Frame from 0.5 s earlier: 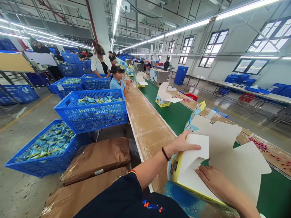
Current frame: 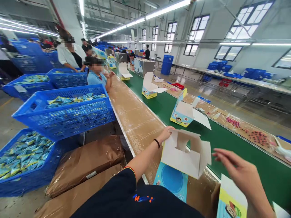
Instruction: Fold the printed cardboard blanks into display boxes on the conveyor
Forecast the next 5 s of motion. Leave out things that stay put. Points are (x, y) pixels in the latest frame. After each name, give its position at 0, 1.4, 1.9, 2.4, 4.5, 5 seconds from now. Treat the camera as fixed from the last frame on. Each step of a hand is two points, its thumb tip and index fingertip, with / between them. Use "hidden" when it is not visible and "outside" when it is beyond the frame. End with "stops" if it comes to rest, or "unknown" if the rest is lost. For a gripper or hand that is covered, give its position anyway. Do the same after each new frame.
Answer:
blue and yellow printed cardboard box: (183, 157) (184, 147) (190, 140) (188, 138) (188, 108) (188, 108)
blue and yellow printed cardboard box: (233, 201) (233, 201) (233, 201) (233, 201) outside (284, 169)
left hand: (171, 134)/(175, 131) (176, 139)/(176, 124) (174, 119)/(175, 116) (163, 131)/(166, 133) (208, 197)/(203, 185) (187, 117)/(183, 115)
right hand: (216, 153)/(210, 149) (182, 141)/(186, 128) (223, 133)/(203, 130) (183, 157)/(184, 151) unknown

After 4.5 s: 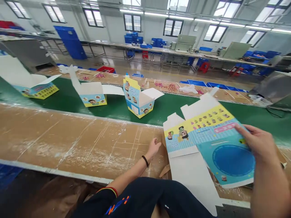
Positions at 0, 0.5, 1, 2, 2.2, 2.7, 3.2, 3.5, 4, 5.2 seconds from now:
blue and yellow printed cardboard box: (207, 145) (176, 100) (141, 128) (137, 127) (140, 130) (141, 136) (143, 144) (145, 152) (143, 150) (126, 122)
left hand: (162, 142)/(159, 138) (117, 101)/(114, 100) (84, 118)/(69, 115) (102, 120)/(109, 113) (116, 127)/(113, 118) (112, 130)/(112, 118) (121, 135)/(119, 124) (128, 145)/(128, 131) (129, 148)/(129, 128) (101, 136)/(105, 135)

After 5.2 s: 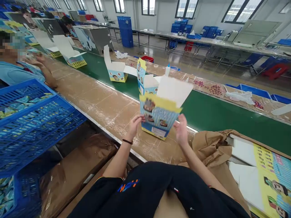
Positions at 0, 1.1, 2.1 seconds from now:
blue and yellow printed cardboard box: (161, 112) (161, 122) (175, 98)
left hand: (142, 117)/(143, 117) (148, 142)/(144, 134) (150, 145)/(150, 137)
right hand: (181, 121)/(180, 114) (151, 135)/(153, 133) (170, 102)/(172, 102)

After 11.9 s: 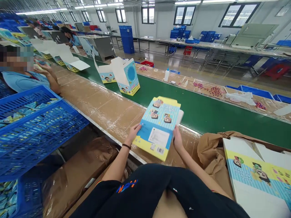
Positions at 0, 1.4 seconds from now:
left hand: (143, 123)/(145, 122) (150, 140)/(147, 134)

